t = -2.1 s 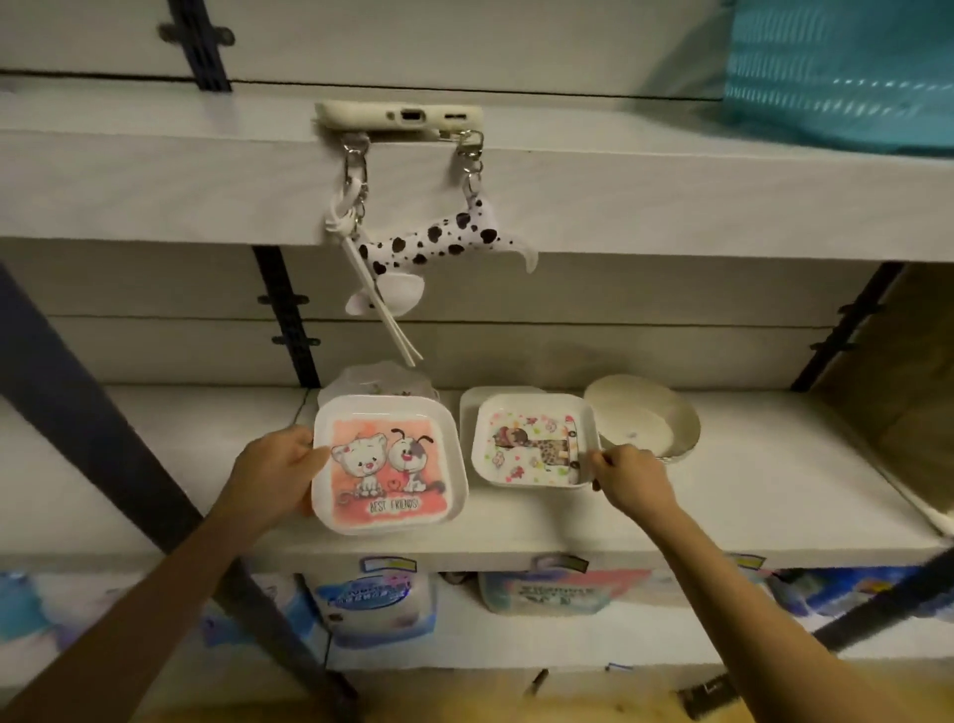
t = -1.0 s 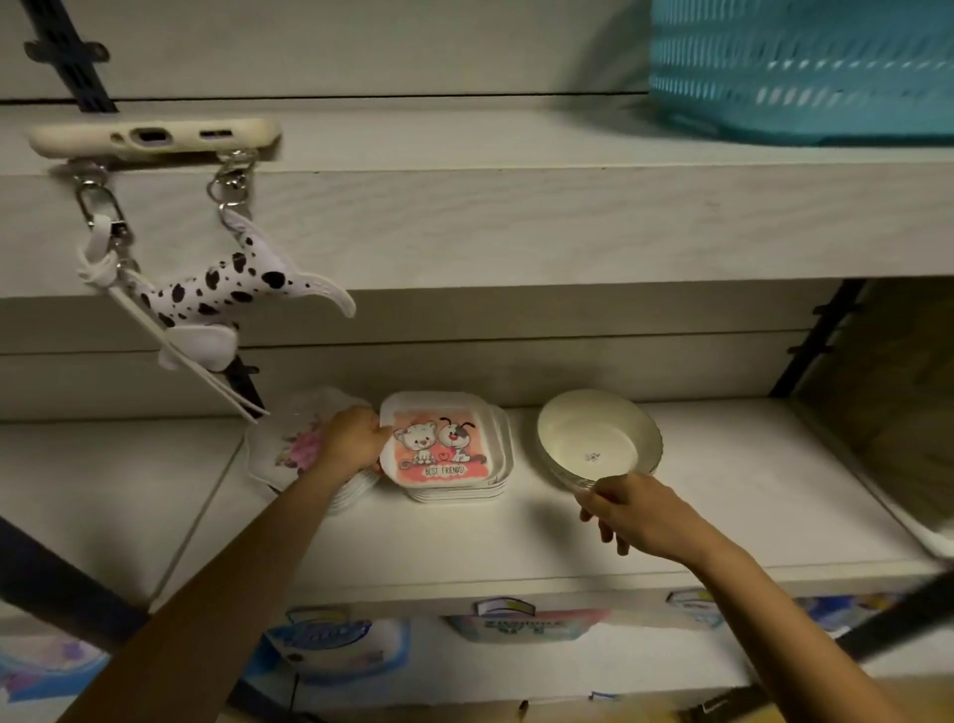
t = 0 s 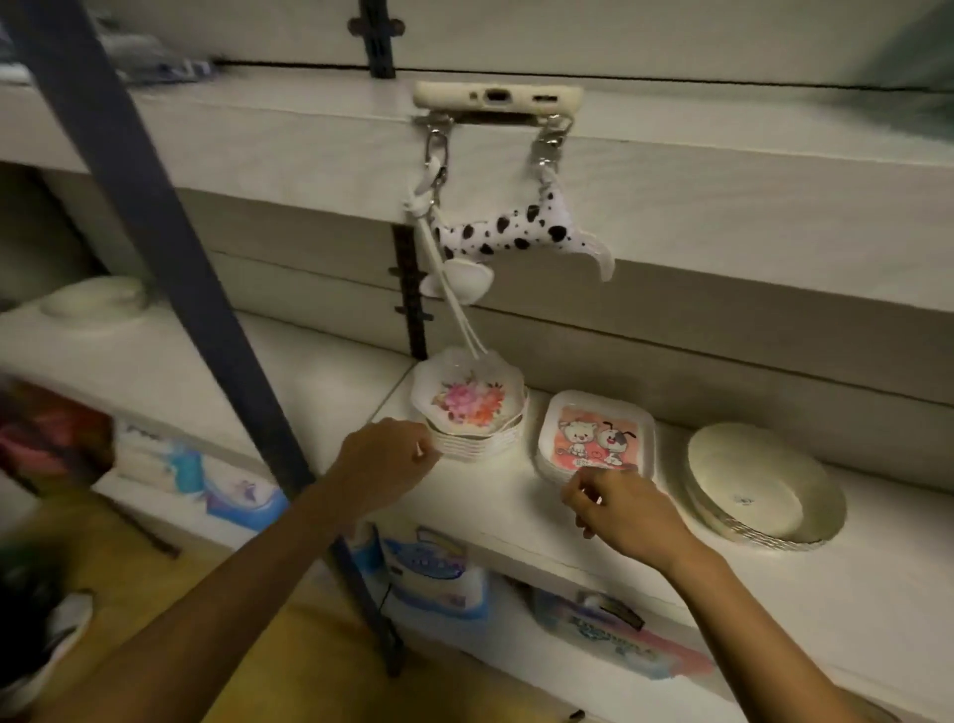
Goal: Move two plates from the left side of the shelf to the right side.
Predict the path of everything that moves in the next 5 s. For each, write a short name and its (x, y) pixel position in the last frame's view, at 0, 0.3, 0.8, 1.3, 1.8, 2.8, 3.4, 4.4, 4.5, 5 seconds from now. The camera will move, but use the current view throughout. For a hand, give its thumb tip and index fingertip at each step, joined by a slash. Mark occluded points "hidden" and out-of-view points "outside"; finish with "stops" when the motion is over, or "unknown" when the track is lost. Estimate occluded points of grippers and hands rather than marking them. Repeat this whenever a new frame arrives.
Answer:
round cream plate with dark rim: (95, 297) (95, 297) (95, 297) (95, 297) (95, 297) (92, 306) (84, 299) (48, 462) (43, 504) outside
round cream plate with dark rim: hidden hidden hidden hidden hidden hidden (107, 310) (129, 370) (134, 395) (194, 542)
left hand: (439, 441)/(426, 449) (256, 489)/(244, 505) outside outside outside (5, 299)/(0, 314) (60, 310)/(77, 316) (75, 342)/(87, 348) (81, 363)/(87, 371) (141, 481)/(140, 496)
right hand: (563, 482)/(565, 503) (385, 478)/(399, 491) (89, 469)/(118, 466) (48, 382)/(78, 380) (58, 317)/(81, 325) (96, 301)/(111, 313) (85, 306)/(82, 330) (51, 542)/outside (45, 601)/outside outside

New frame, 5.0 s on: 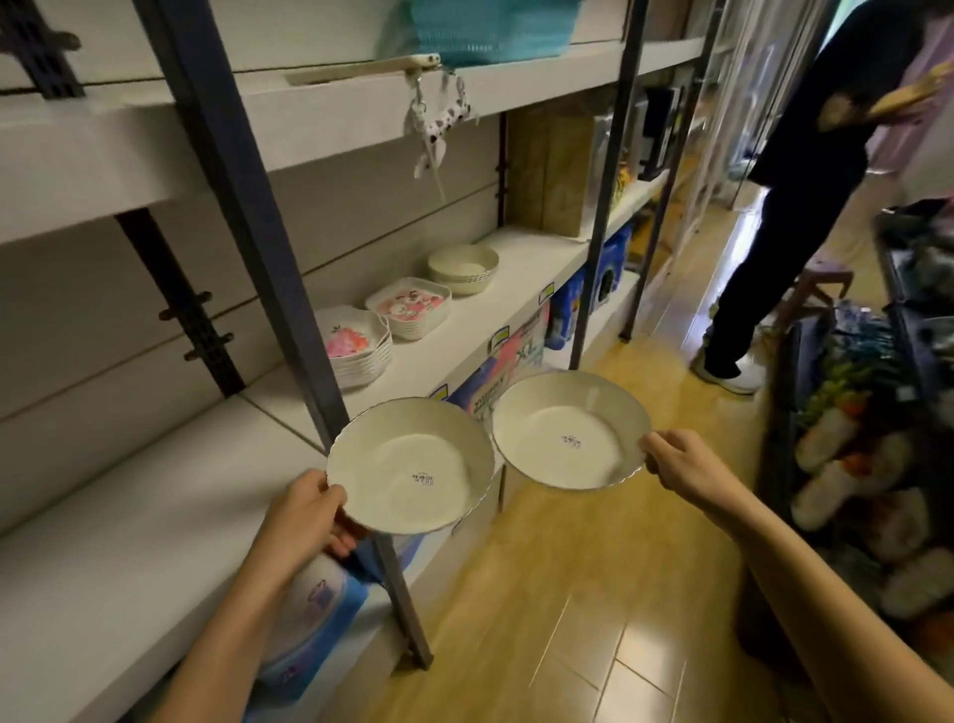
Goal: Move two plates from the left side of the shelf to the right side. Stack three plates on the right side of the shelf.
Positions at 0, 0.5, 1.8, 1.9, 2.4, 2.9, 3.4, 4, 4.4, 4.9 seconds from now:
round cream plate with dark rim: (572, 429) (582, 318) (476, 246) (477, 246) hidden hidden hidden hidden hidden hidden
round cream plate with dark rim: (411, 465) (460, 355) (454, 262) (456, 260) (463, 247) stops
left hand: (341, 489)/(353, 495) (411, 373)/(422, 371) (439, 284)/(451, 279) (443, 282)/(452, 278) (459, 259)/(456, 270) (449, 254)/(440, 269) (365, 305)/(362, 331) (318, 344)/(291, 349) (335, 365)/(320, 364) (342, 365)/(337, 366)
right hand: (639, 435)/(648, 464) (627, 326)/(635, 340) (492, 247)/(500, 263) (491, 244)/(498, 267) (510, 226)/(521, 246) (498, 237)/(505, 253) (435, 286)/(444, 298) (374, 311)/(381, 324) (366, 329)/(369, 331) (373, 340)/(373, 342)

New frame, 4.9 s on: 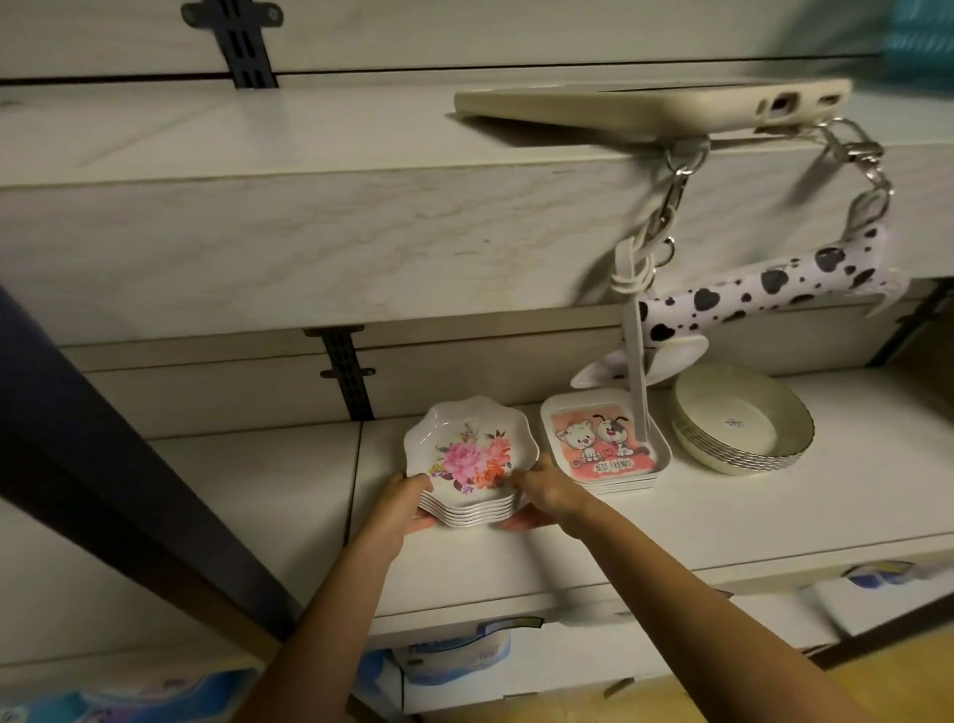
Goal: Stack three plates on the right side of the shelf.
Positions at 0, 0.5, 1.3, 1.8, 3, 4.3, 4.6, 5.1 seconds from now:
round cream plate with dark rim: (742, 413) (742, 413) (742, 413) (742, 413) (754, 410) (584, 437) (497, 473) (477, 505)
stack of scalloped floral plates: (473, 459) (531, 447) (855, 434) (922, 437) (908, 444) stops
stack of round cream plates: (742, 422) (742, 422) (742, 422) (742, 422) (752, 419) (581, 447) (495, 484) (476, 513)
left hand: (431, 488)/(436, 478) (481, 462)/(481, 452) (827, 451)/(805, 446) (922, 453)/(914, 448) (730, 421)/(693, 436) (541, 478)/(540, 469) (448, 518)/(449, 508) (429, 549)/(429, 538)
right hand: (493, 477)/(508, 465) (577, 468)/(587, 439) (929, 454)/(916, 435) outside (813, 406)/(806, 405) (658, 460)/(642, 430) (561, 504)/(560, 479) (537, 533)/(542, 502)

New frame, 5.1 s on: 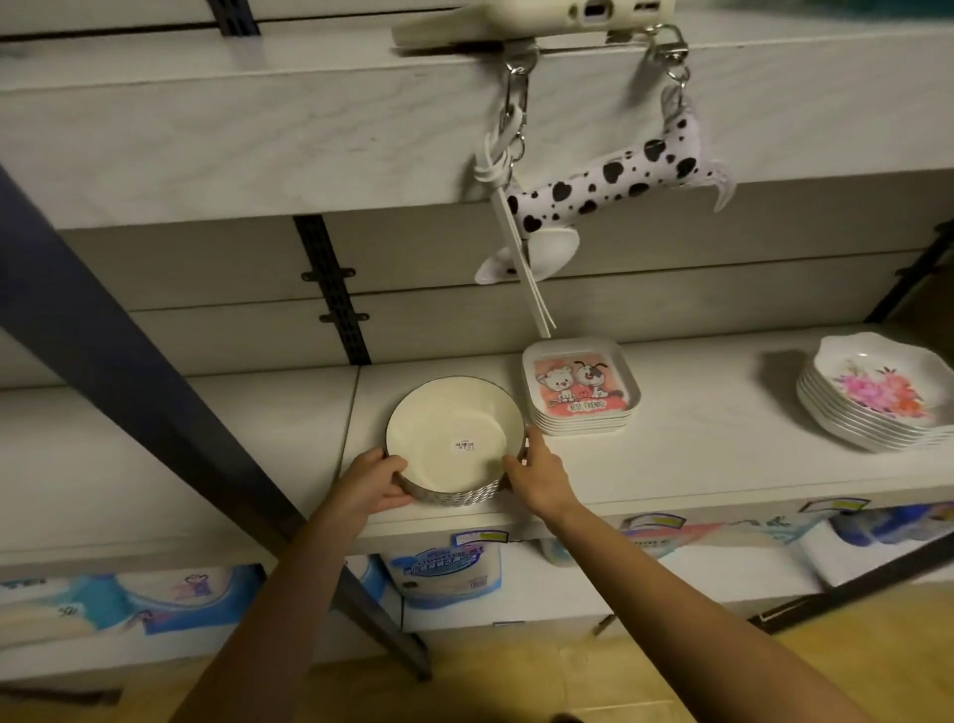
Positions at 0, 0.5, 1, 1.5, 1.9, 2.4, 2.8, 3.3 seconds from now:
square plate with pink cat and dog print: (580, 382) (580, 382) (583, 380) (590, 380) (623, 404) (638, 431) (651, 429) (651, 429)
stack of square cartoon plates: (580, 389) (580, 389) (583, 387) (591, 388) (623, 411) (638, 438) (649, 436) (649, 436)
left hand: (406, 467)/(410, 460) (499, 380)/(478, 358) (567, 386)/(538, 375) (558, 397)/(552, 393) (572, 432)/(570, 410) (585, 456)/(586, 426) (658, 403)/(651, 378) (853, 368)/(817, 384)
right hand: (504, 456)/(513, 433) (601, 390)/(602, 390) (645, 379)/(654, 375) (631, 389)/(632, 385) (670, 417)/(663, 408) (683, 441)/(682, 432) (826, 412)/(816, 396) outside

